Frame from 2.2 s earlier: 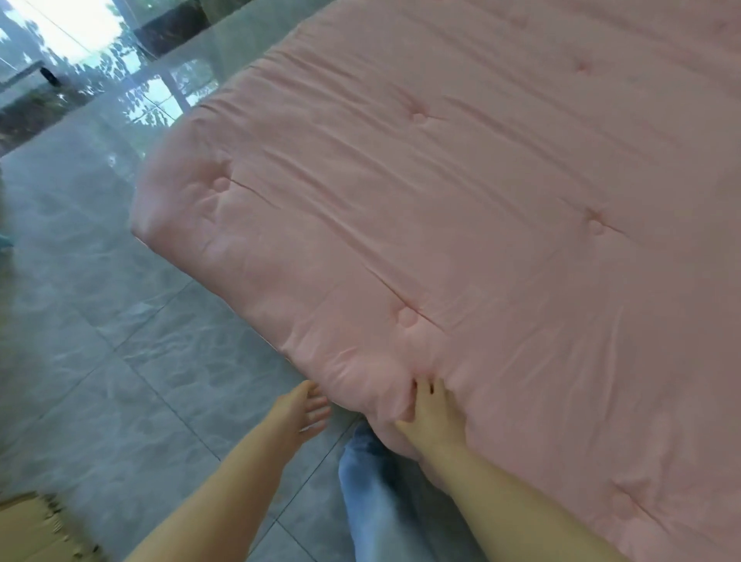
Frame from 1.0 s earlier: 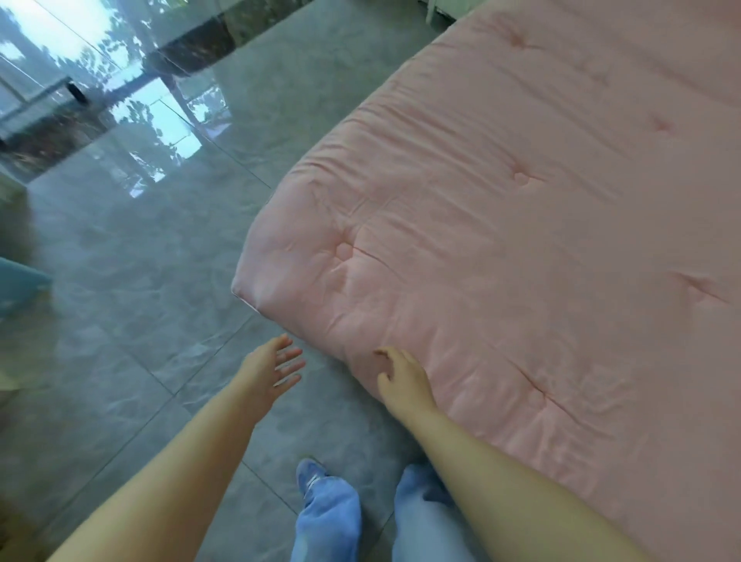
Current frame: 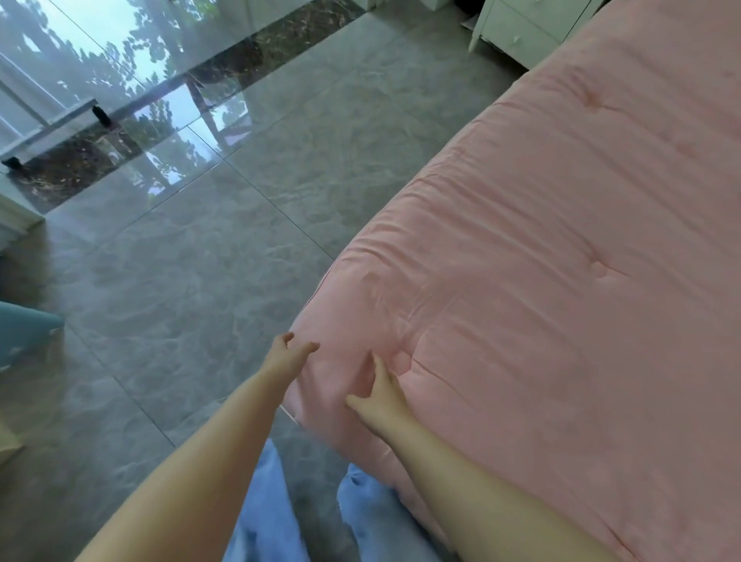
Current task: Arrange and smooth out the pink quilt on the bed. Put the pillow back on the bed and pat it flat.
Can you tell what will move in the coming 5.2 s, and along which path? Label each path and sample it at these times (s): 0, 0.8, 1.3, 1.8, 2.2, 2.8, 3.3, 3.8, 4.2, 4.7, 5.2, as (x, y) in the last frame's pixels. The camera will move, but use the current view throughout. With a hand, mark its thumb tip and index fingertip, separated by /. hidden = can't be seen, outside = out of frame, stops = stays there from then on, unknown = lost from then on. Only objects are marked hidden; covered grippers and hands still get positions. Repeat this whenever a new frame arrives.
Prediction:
pink quilt: (573, 307) (530, 298) (700, 295) stops
left hand: (317, 342)/(291, 335) (258, 321)/(251, 325) (128, 235)/(128, 244) (199, 62)/(206, 76) outside outside outside outside outside outside outside
right hand: (348, 397)/(376, 351) (315, 356)/(312, 363) (232, 256)/(245, 252) (313, 115)/(332, 116) (368, 58)/(380, 55) outside outside outside outside outside outside

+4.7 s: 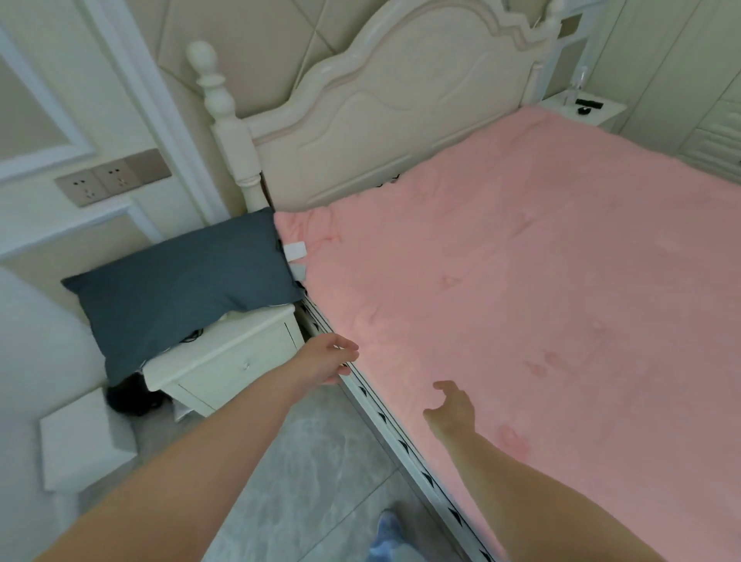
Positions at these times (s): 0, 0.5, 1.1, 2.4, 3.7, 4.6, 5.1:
pink quilt: (544, 301) (544, 301) (544, 301) (346, 185) (300, 166) (270, 182) (270, 182)
dark teal pillow: (185, 287) (185, 287) (185, 287) (185, 287) (218, 263) (221, 267) (201, 272)
left hand: (357, 352)/(357, 349) (298, 273)/(301, 273) (243, 213)/(247, 211) (282, 217)/(279, 223) (273, 230)/(272, 235) (279, 238)/(277, 237) (211, 231)/(205, 221)
right hand: (433, 413)/(435, 384) (368, 321)/(377, 303) (319, 266)/(338, 249) (295, 246)/(309, 237) (295, 227)/(293, 218) (292, 243)/(290, 242) (239, 219)/(233, 208)

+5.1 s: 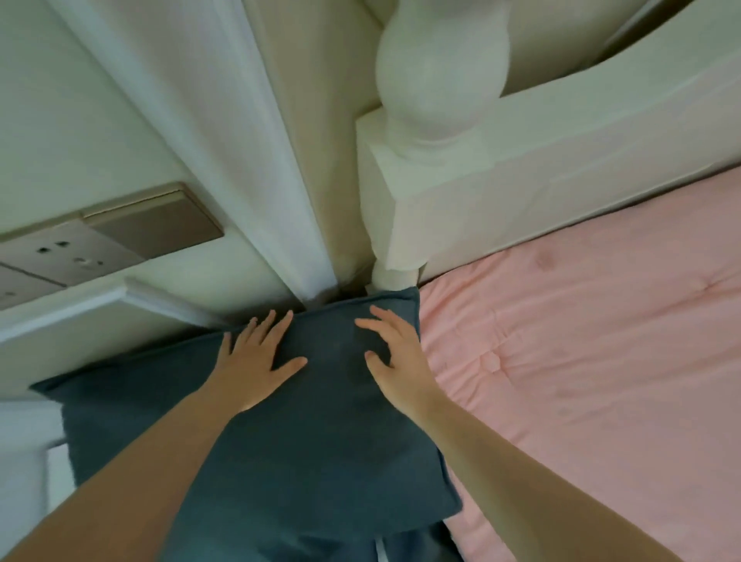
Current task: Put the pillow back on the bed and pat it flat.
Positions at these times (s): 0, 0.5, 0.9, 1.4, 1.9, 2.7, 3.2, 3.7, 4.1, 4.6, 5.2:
dark teal pillow: (272, 435) (272, 435) (261, 466) outside outside hidden outside outside outside outside (727, 472)
left hand: (303, 356)/(289, 310) (252, 388)/(228, 348) (206, 421)/(186, 351) outside outside unknown
right hand: (369, 353)/(358, 318) (272, 355)/(284, 305) (239, 402)/(253, 377) outside outside outside outside outside outside outside outside

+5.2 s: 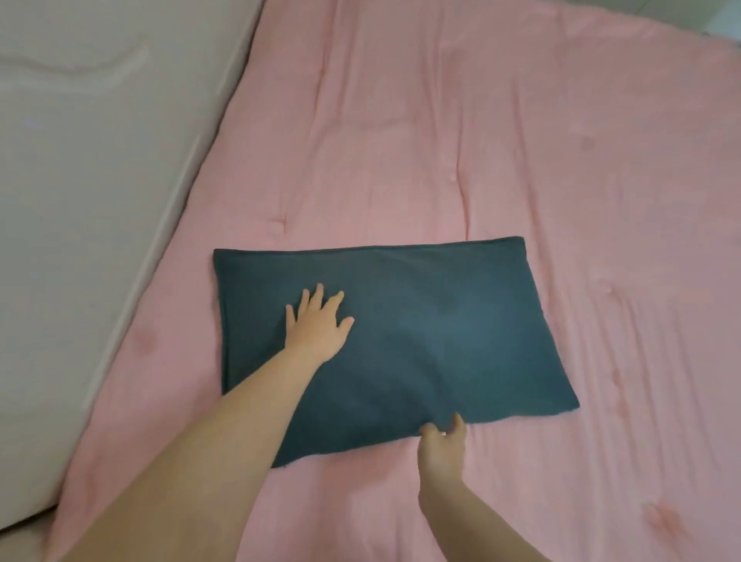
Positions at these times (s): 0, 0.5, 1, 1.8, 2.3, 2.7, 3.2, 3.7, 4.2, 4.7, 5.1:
dark teal pillow: (388, 342) (387, 349) (387, 349) (387, 349) (397, 360) (355, 310) (276, 212) (276, 233) (275, 226) stops
left hand: (349, 316)/(340, 290) (296, 319)/(284, 294) (293, 323)/(278, 298) (305, 304)/(300, 270) (380, 299)/(345, 288) (319, 248)/(302, 245) (191, 161)/(153, 162) (203, 261)/(162, 260) (229, 302)/(191, 277) (244, 400)/(249, 377) (200, 548)/(194, 506)
right hand: (426, 427)/(452, 407) (334, 310)/(346, 275) (399, 243)/(410, 209) (438, 332)/(433, 325) (419, 400)/(418, 414) (415, 332)/(422, 329) (344, 185)/(375, 189) (302, 272)/(337, 241) (298, 299)/(331, 272) (320, 394)/(317, 353) (276, 473)/(259, 448)

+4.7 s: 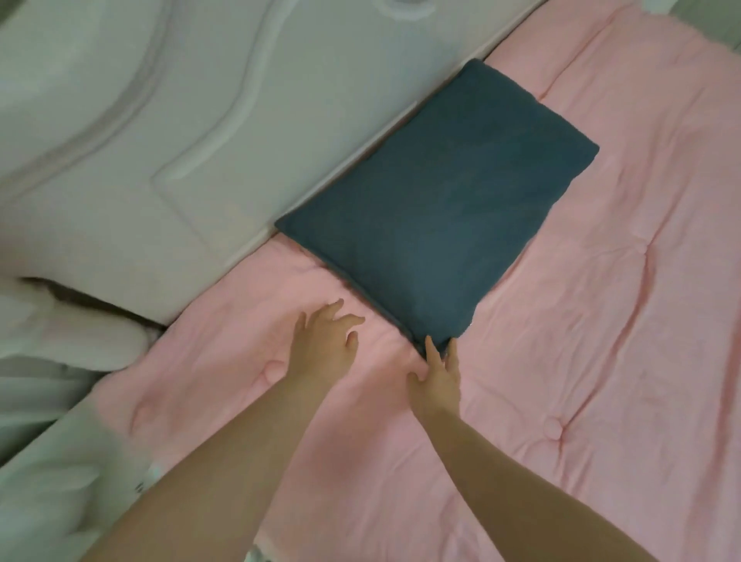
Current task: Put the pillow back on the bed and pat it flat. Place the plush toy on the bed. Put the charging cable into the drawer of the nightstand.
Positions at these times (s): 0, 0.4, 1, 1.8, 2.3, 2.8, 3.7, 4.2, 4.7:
white plush lamb toy: (46, 516) (46, 516) (46, 516) outside (125, 475) (306, 323) (308, 329) (308, 329) hidden
left hand: (351, 333)/(363, 317) (253, 436)/(268, 395) outside outside outside/(40, 549) (214, 489)/(233, 474) outside outside outside
right hand: (414, 373)/(430, 334) (344, 417)/(339, 385) outside/(137, 530) outside outside/(117, 497) (341, 377)/(333, 326) outside outside outside

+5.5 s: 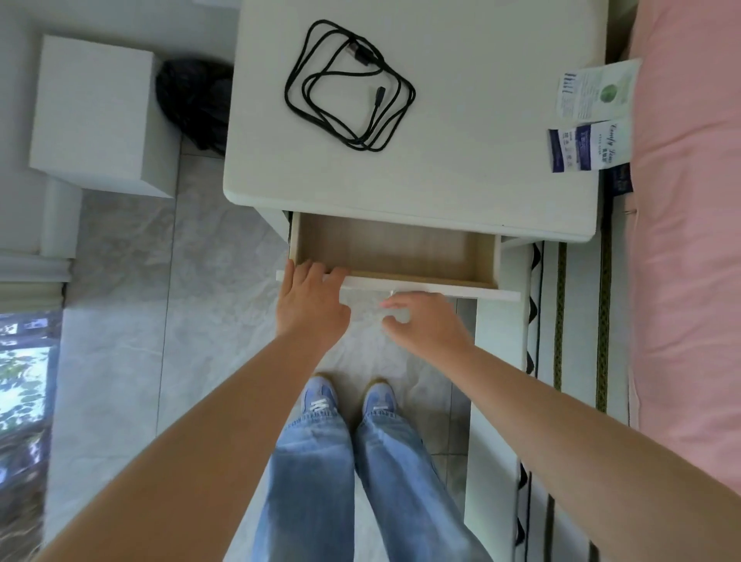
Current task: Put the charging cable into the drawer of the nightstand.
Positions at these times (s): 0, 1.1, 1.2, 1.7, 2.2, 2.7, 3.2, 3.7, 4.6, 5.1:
white wooden nightstand drawer: (394, 257) (394, 299) (394, 298) (393, 299) (393, 299) (393, 299) (393, 299) (393, 299) (395, 298) (394, 275)
black charging cable: (350, 87) (350, 87) (350, 87) (350, 87) (354, 117) (390, 235) (367, 299) (355, 289) (372, 267) (372, 267)
left hand: (340, 298)/(345, 262) (322, 380)/(340, 362) (325, 384)/(340, 362) (340, 206)/(374, 165) (326, 176)/(346, 159) (379, 286)/(383, 282) (332, 338)/(352, 335) (372, 329)/(369, 303) (368, 376)/(382, 398) (341, 306)/(348, 326)
right hand: (387, 314)/(380, 301) (426, 372)/(403, 371) (424, 364)/(399, 365) (420, 361)/(393, 352) (425, 394)/(396, 386) (417, 246)/(409, 240) (404, 290)/(396, 268) (390, 279)/(388, 259) (428, 380)/(417, 379) (444, 315)/(426, 326)

